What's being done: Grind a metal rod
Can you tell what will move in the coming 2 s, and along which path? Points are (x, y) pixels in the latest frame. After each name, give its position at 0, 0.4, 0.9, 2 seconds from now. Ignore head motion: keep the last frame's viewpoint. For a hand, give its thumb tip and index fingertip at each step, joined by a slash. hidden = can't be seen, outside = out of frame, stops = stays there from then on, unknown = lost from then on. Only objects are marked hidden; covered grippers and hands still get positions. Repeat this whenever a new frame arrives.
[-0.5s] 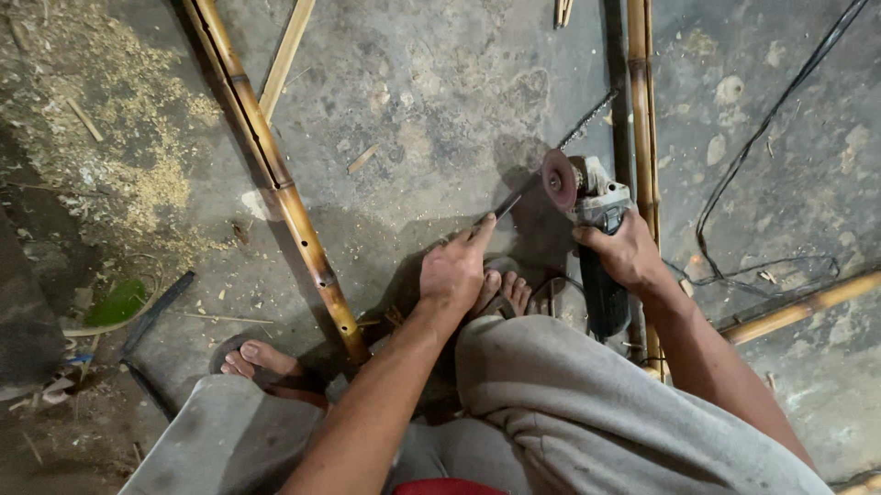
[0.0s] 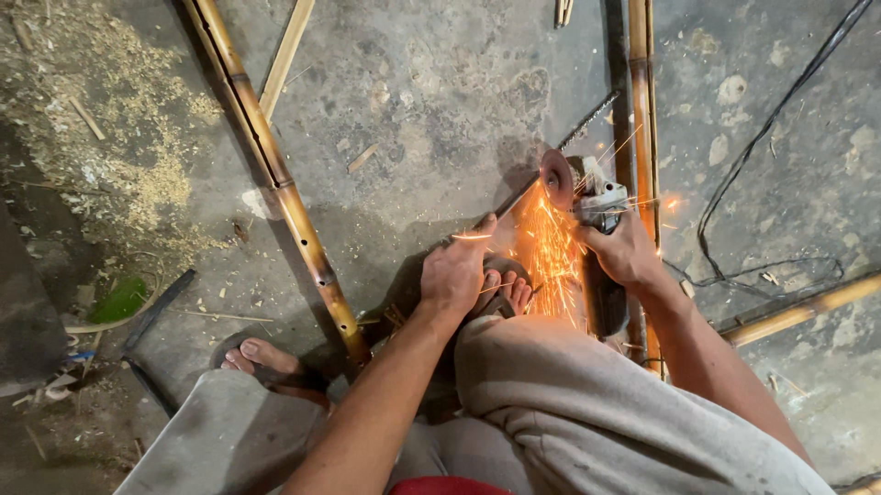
right hand: (557, 215)/(576, 204) (559, 226)/(579, 220) (551, 226)/(576, 234) (566, 229)/(580, 209)

